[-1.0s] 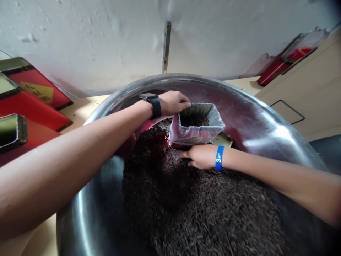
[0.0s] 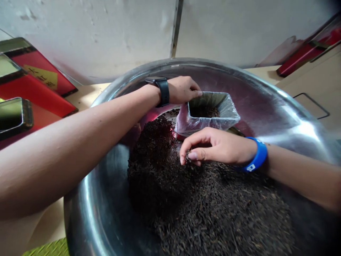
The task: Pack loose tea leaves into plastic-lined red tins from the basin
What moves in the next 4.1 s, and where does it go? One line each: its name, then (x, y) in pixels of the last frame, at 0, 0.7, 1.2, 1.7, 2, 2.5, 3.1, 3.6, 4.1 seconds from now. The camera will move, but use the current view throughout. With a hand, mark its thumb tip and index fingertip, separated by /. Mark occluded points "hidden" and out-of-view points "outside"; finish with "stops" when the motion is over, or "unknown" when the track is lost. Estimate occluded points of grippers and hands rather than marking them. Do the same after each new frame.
red rectangular tea tin: (205, 118) (199, 119) (206, 119) (206, 119) (207, 119) (204, 120) (204, 118) (204, 119) (207, 111)
clear plastic liner bag: (208, 114) (199, 117) (208, 115) (208, 115) (208, 115) (206, 117) (207, 115) (207, 115) (207, 109)
right hand: (189, 158)/(183, 164) (217, 111)/(208, 117) (199, 206)/(173, 183) outside/(178, 222) (217, 249)/(188, 239) (214, 105)/(210, 93) (182, 201)/(166, 178) (199, 228)/(185, 217) (194, 159)/(184, 149)

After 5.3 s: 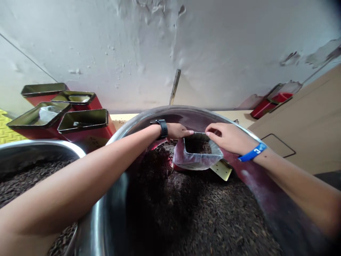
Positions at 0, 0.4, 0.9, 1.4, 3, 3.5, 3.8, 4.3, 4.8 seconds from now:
red rectangular tea tin: (196, 152) (193, 154) (196, 154) (197, 154) (199, 165) stops
clear plastic liner bag: (197, 150) (193, 151) (198, 152) (198, 152) (200, 162) stops
smaller steel basin: (35, 181) (35, 181) (35, 181) (35, 181) hidden hidden (150, 78) (227, 80) (248, 44)
right hand: (208, 134)/(205, 136) (203, 148)/(198, 148) (182, 219)/(168, 187) (159, 192)/(160, 167) (26, 168)/(43, 170) (95, 12)/(99, 40) (278, 25)/(259, 47) (311, 63)/(298, 80) outside/(319, 58)

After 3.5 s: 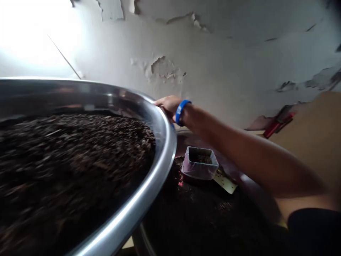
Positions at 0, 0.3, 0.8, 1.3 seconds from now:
smaller steel basin: (69, 164) (165, 115) (210, 114) (215, 99)
right hand: (151, 105)/(151, 112) (228, 91)/(224, 98) (265, 102)/(262, 111) (276, 94)/(268, 99)

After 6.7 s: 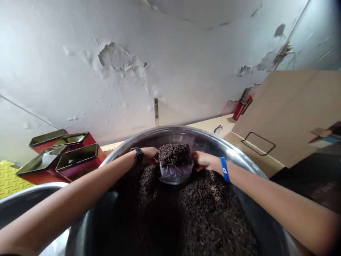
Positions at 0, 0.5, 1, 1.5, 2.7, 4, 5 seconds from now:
clear plastic liner bag: (175, 172) (175, 170) (174, 168) (175, 158) (175, 145) (172, 146) (174, 153)
left hand: (161, 161)/(161, 160) (160, 159)/(156, 157) (162, 158)/(159, 160) (163, 144)/(162, 149) (162, 124)/(159, 126) (157, 137)/(159, 140) unknown
right hand: (186, 162)/(189, 162) (186, 161)/(186, 162) (187, 161)/(190, 165) (193, 153)/(193, 154) (189, 125)/(198, 125) (176, 154)/(172, 155) (184, 140)/(185, 146)

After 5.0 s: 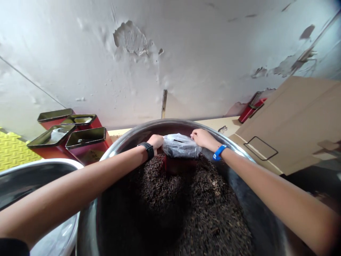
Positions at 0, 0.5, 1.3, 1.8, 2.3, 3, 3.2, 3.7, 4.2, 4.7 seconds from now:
red rectangular tea tin: (180, 163) (180, 163) (180, 163) (180, 163) (180, 163) (184, 161) (182, 160) (178, 158) (173, 154) (171, 161)
clear plastic liner bag: (181, 146) (180, 140) (179, 141) (182, 138) (181, 138) (181, 138) (182, 138) (178, 132) (170, 127) (177, 129)
right hand: (192, 135)/(192, 140) (188, 132)/(184, 133) (180, 156)/(172, 149) (183, 166)/(176, 158) (198, 144)/(193, 146) (201, 134)/(195, 128) (203, 132)/(197, 124) (196, 137)/(193, 131) (179, 151)/(181, 134) (172, 155)/(176, 155)

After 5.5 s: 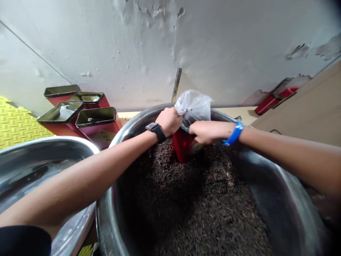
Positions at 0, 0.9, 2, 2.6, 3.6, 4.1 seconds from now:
red rectangular tea tin: (186, 145) (217, 117) (220, 115) (222, 114) (220, 116) (217, 117)
clear plastic liner bag: (193, 107) (283, 97) (289, 101) (300, 100) (287, 98) (280, 100)
left hand: (186, 112)/(182, 116) (192, 188)/(184, 174) (187, 135)/(181, 131) (210, 164)/(202, 157) (192, 150)/(189, 152) (207, 165)/(207, 165)

